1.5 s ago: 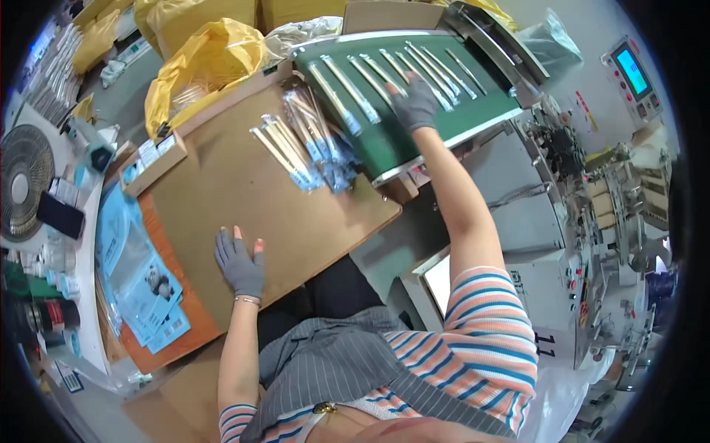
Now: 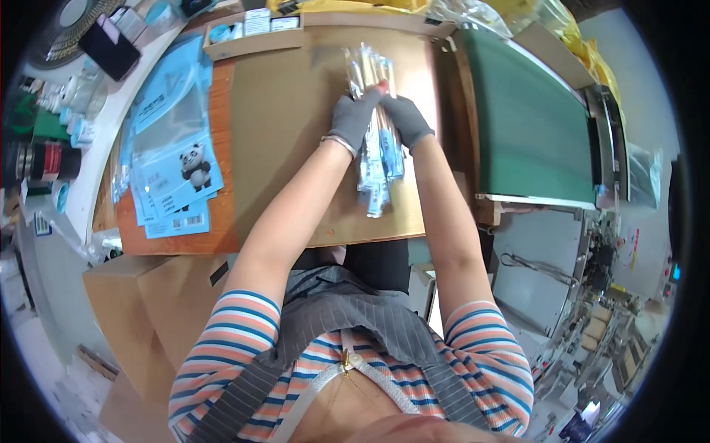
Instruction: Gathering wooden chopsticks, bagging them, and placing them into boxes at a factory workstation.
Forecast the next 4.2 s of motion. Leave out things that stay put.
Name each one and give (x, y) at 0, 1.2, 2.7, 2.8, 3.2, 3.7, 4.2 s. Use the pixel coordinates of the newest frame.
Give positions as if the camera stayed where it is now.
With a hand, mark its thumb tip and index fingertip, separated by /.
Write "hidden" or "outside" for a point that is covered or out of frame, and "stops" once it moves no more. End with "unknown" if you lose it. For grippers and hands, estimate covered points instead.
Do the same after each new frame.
bundle of wrapped chopsticks: (375, 127) (333, 293) (326, 276) (329, 278) (264, 81) (338, 164) (338, 164)
blue panda-print plastic bag: (174, 144) (176, 153) (312, 257) (316, 258) (275, 76) (316, 119) (316, 119)
left hand: (381, 84)/(374, 92) (183, 201)/(180, 188) (310, 323)/(300, 316) (314, 319)/(304, 311) (174, 27)/(157, 36) (399, 333)/(377, 316) (598, 349)/(590, 347)
right hand: (377, 93)/(372, 103) (315, 231)/(316, 241) (346, 301)/(351, 272) (353, 290)/(364, 269) (399, 25)/(396, 18) (515, 391)/(514, 378) (589, 402)/(589, 392)

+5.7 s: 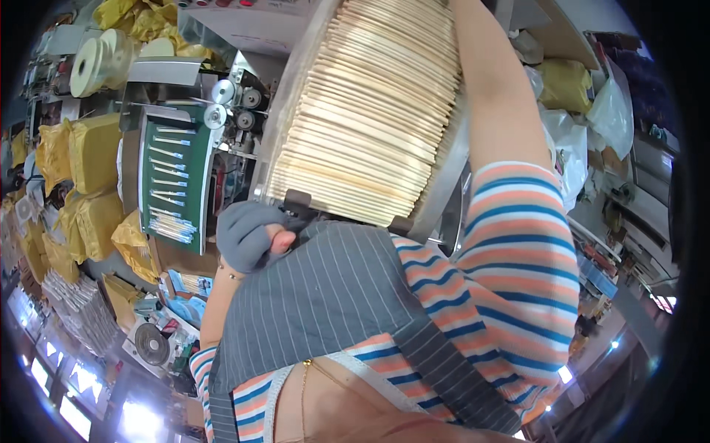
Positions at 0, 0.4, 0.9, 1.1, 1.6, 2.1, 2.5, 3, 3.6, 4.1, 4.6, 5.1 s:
pile of bare wooden chopsticks: (372, 111) (372, 102) (381, 88) (380, 91) (378, 104) (374, 109) (373, 97) (379, 73) (379, 86) (366, 110) (354, 108) (342, 117)
left hand: (297, 232)/(279, 227) (295, 215)/(280, 220) (298, 210)/(283, 216) (294, 209)/(283, 216) (289, 210)/(277, 208) (286, 210)/(277, 203) (282, 200)/(274, 200) (284, 193)/(276, 198) (284, 197)/(274, 201) (288, 211)/(276, 207) (359, 122)/(363, 119) (355, 116)/(355, 115)
right hand: outside outside (322, 137)/(355, 82) (334, 170)/(356, 109) outside outside (383, 74)/(390, 12) (371, 38)/(396, 5) (351, 130)/(369, 81) outside outside outside

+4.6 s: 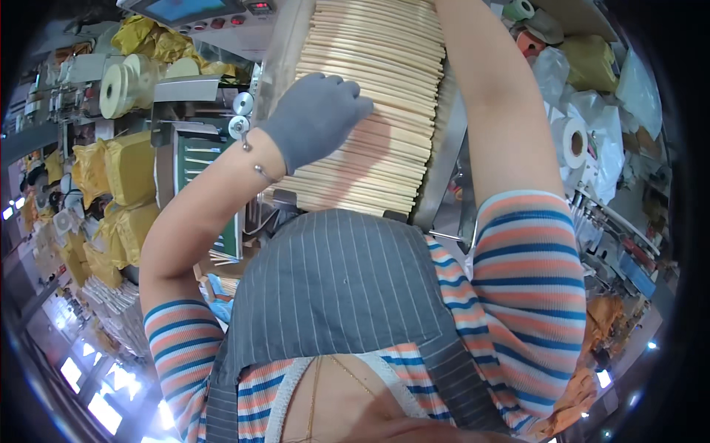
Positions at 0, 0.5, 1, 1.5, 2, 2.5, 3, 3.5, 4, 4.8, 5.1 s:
pile of bare wooden chopsticks: (366, 105) (355, 116) (357, 113) (361, 99) (351, 107) (367, 90) (375, 83) (388, 107) (384, 96) (379, 72) (367, 86)
few bare wooden chopsticks: hidden (372, 116) (227, 72) (377, 145) (369, 148) (204, 165) (234, 191) (231, 214) (232, 189) (236, 182) (232, 188)
left hand: (347, 118)/(352, 114) (346, 113)/(346, 111) (242, 121)/(244, 103) (354, 137)/(353, 134) (342, 136)/(348, 130) (213, 172)/(221, 169) (255, 181)/(255, 189) (257, 192)/(255, 200) (256, 177)/(254, 183) stops
right hand: outside outside outside outside outside (321, 45)/(357, 6) (365, 17)/outside outside (361, 53)/(364, 0) (321, 168)/(342, 107) (379, 44)/(401, 12)

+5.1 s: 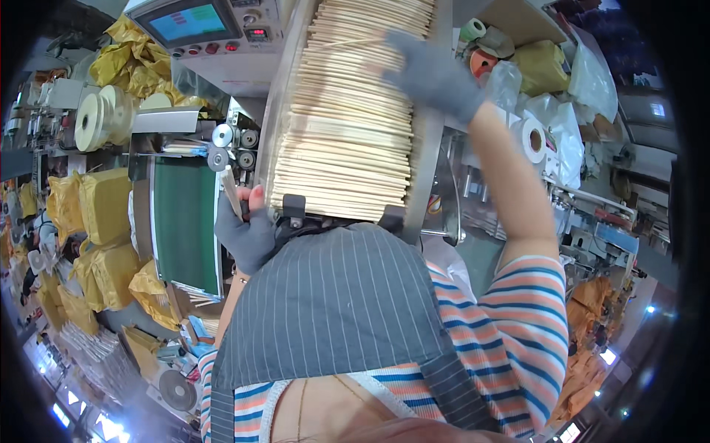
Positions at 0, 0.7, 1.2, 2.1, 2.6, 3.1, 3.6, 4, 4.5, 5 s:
pile of bare wooden chopsticks: (349, 111) (364, 114) (358, 113) (361, 91) (357, 96) (353, 139) (353, 139) hidden hidden hidden
few bare wooden chopsticks: (234, 199) (241, 221) (237, 221) (202, 307) (251, 349) (284, 329) (278, 369) (186, 329) hidden hidden
left hand: (259, 189)/(255, 198) (262, 198)/(256, 212) (260, 198)/(255, 210) (191, 296)/(213, 278) (232, 341)/(248, 331) (293, 329)/(297, 324) (281, 367)/(286, 361) (188, 332)/(192, 328) (207, 300)/(214, 301) (194, 294)/(199, 289)
right hand: (374, 67)/(389, 41) outside/(442, 2) outside (335, 195)/(315, 109) (363, 24)/outside (355, 276)/(325, 213) (223, 325)/(211, 313) (190, 240)/(182, 226) (193, 286)/(186, 271) (197, 292)/(200, 286)

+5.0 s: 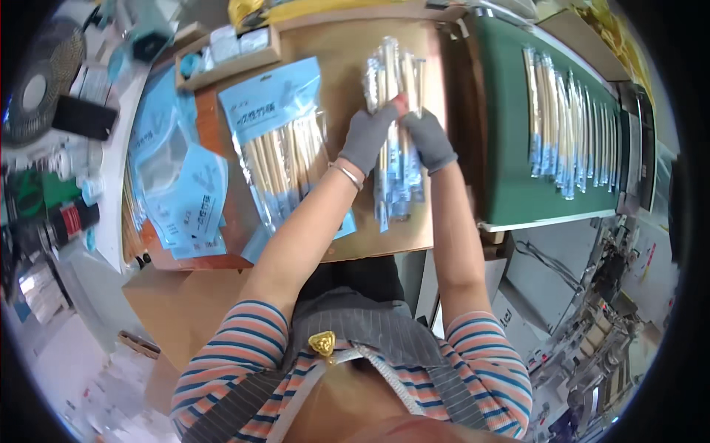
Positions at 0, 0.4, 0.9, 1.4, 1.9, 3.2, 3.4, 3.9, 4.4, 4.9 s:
blue panda-print plastic bag: (283, 155) (283, 155) (283, 155) (283, 155) (283, 155) (283, 155) (283, 155) (334, 173) (288, 329) (202, 336)
bundle of wrapped chopsticks: (395, 131) (426, 236) (383, 349) (361, 350) (322, 321) (281, 221) (272, 194) (291, 176) (241, 362) (194, 334)
blue panda-print plastic bag: (222, 216) (222, 216) (222, 216) (238, 216) (231, 249) (280, 201) (284, 175) (300, 161) (289, 312) (199, 339)
left hand: (408, 107)/(402, 114) (419, 242)/(417, 158) (376, 299)/(372, 271) (259, 250)/(249, 249) (251, 262)/(246, 257) unknown
right hand: (406, 113)/(407, 115) (423, 244)/(441, 182) (396, 308)/(389, 300) (367, 308)/(367, 302) (276, 291)/(263, 269) (239, 298)/(232, 241) (347, 216)/(348, 204) (324, 178)/(330, 175) (319, 370)/(318, 314) (213, 333)/(209, 285)

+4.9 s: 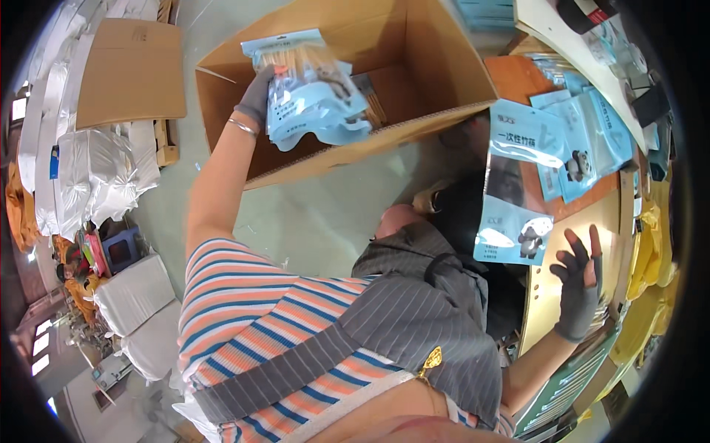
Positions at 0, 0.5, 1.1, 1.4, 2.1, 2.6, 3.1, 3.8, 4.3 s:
blue panda-print plastic bag: (316, 94) (341, 107) hidden hidden hidden hidden hidden hidden hidden
blue panda-print plastic bag: (307, 89) (341, 107) hidden hidden hidden hidden hidden hidden hidden
blue panda-print plastic bag: (519, 183) (519, 183) (499, 157) (593, 164) (594, 177) (594, 177) (594, 177) (594, 177) (589, 195)
bundle of wrapped chopsticks: (587, 331) (587, 331) (587, 331) (581, 315) (585, 305) (581, 295) (614, 311) (536, 346) (530, 349)
left hand: (283, 69)/(300, 70) (321, 70)/(321, 65) (489, 143)/(482, 143) (615, 149)/(610, 146) (584, 281)/(593, 249) (600, 283)/(591, 256) (601, 315)/(614, 298) (556, 272)/(567, 254) (585, 193)/(600, 174)
right hand: (596, 261)/(590, 225) (553, 280)/(550, 263) (535, 326)/(538, 316) (587, 303)/(592, 330) (557, 390)/(554, 395) (594, 300)/(581, 312) (609, 315)/(617, 301) (562, 325)/(557, 319) (560, 334)/(554, 330)

